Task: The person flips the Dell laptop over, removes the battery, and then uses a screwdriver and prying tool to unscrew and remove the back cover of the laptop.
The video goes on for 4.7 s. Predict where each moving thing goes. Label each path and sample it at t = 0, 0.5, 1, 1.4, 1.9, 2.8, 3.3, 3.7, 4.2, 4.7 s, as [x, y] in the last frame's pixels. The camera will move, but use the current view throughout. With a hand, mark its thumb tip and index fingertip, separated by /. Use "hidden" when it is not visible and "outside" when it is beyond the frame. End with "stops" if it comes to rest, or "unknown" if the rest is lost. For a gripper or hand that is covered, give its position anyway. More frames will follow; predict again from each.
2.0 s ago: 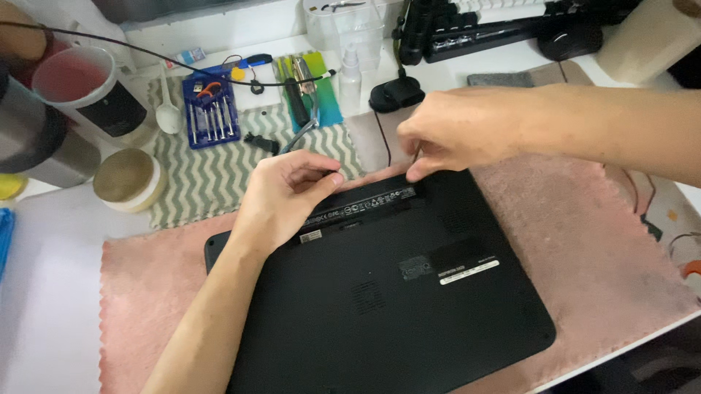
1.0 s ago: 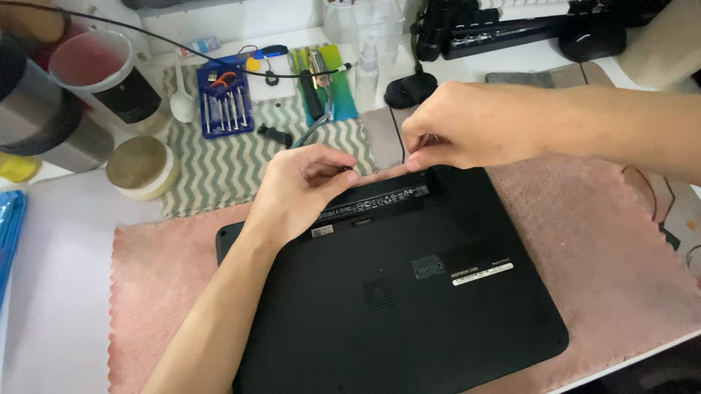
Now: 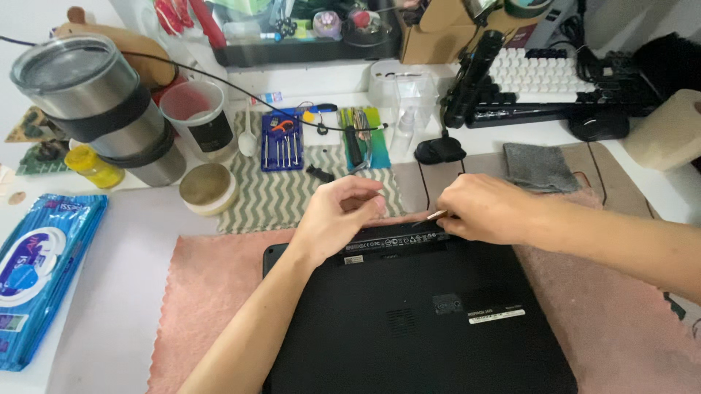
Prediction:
silver precision screwdriver: [432, 217] [420, 204] [365, 169] [371, 199] [318, 227] [317, 233] hidden hidden hidden hidden
left hand: [383, 208]/[380, 189] [347, 181]/[348, 172] [348, 181]/[356, 187] [339, 191]/[337, 182] [321, 209]/[317, 192] [289, 219]/[300, 209] [228, 199]/[224, 196] [246, 206]/[220, 181] [218, 190]/[199, 192] [223, 210]/[212, 222]
right hand: [453, 223]/[453, 226] [429, 211]/[434, 217] [364, 187]/[361, 182] [381, 203]/[372, 213] [327, 229]/[334, 228] [322, 227]/[334, 232] [324, 227]/[334, 234] [321, 234]/[327, 230] [308, 231]/[298, 229] [317, 236]/[319, 238]

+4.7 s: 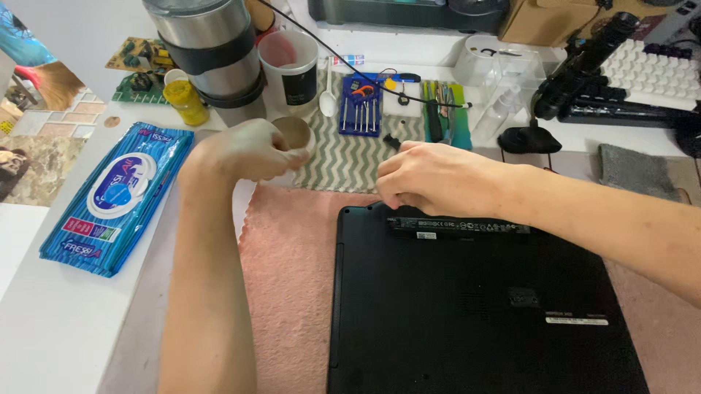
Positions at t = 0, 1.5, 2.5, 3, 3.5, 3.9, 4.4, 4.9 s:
silver precision screwdriver: hidden [392, 194] [394, 201] [418, 188] [458, 173] [485, 163] [455, 143] [405, 138]
small black ring magnet: hidden [344, 167] hidden hidden hidden [408, 180] [377, 131] [349, 121]
left hand: [308, 165]/[292, 175] [353, 190]/[363, 184] [377, 175]/[379, 182] [400, 195]/[399, 201] [424, 235]/[424, 206] [418, 198]/[417, 189] [386, 148]/[385, 131] [359, 143]/[361, 122]
right hand: [397, 207]/[401, 209] [387, 208]/[395, 206] [392, 199]/[394, 208] [419, 188]/[414, 189] [476, 175]/[473, 160] [489, 174]/[480, 158] [435, 161]/[436, 156] [394, 161]/[392, 149]

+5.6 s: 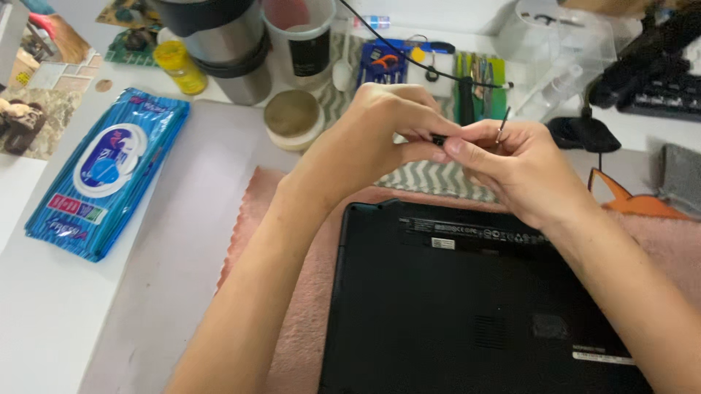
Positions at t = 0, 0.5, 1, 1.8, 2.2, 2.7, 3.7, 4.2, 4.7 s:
silver precision screwdriver: [501, 129] [485, 150] [472, 168] [528, 118] [545, 109] hidden hidden [532, 109] [525, 115]
small black ring magnet: [438, 140] [451, 152] [451, 158] [478, 121] [490, 112] [485, 117] [525, 114] [488, 123] [481, 129]
left hand: [452, 163]/[469, 143] [452, 164]/[459, 152] [445, 155]/[449, 155] [414, 110]/[440, 113] [427, 112]/[447, 101] [337, 227]/[309, 242] [333, 168]/[315, 179] [364, 90]/[372, 76] [366, 88]/[381, 77]
right hand: [450, 151]/[442, 152] [452, 155]/[442, 165] [459, 156]/[439, 166] [482, 125]/[493, 147] [493, 118]/[506, 135] [490, 122]/[488, 135] [523, 111]/[524, 134] [491, 120]/[500, 138] [485, 123]/[488, 143]

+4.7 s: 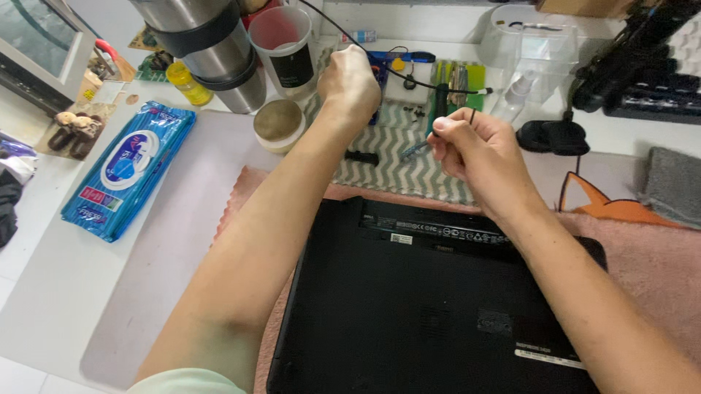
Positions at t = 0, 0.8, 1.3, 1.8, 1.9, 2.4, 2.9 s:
silver precision screwdriver: [472, 117] [553, 162] [617, 199] [700, 328] outside outside outside
small black ring magnet: [436, 131] hidden hidden [677, 310] [681, 317] [679, 328] [679, 328]
left hand: [350, 97]/[365, 86] [418, 108]/[424, 113] [543, 251]/[542, 264] outside outside outside outside
right hand: [440, 126]/[443, 144] [440, 121]/[429, 114] [608, 215]/[586, 192] [674, 333]/[681, 309] [681, 344]/[690, 315] outside outside

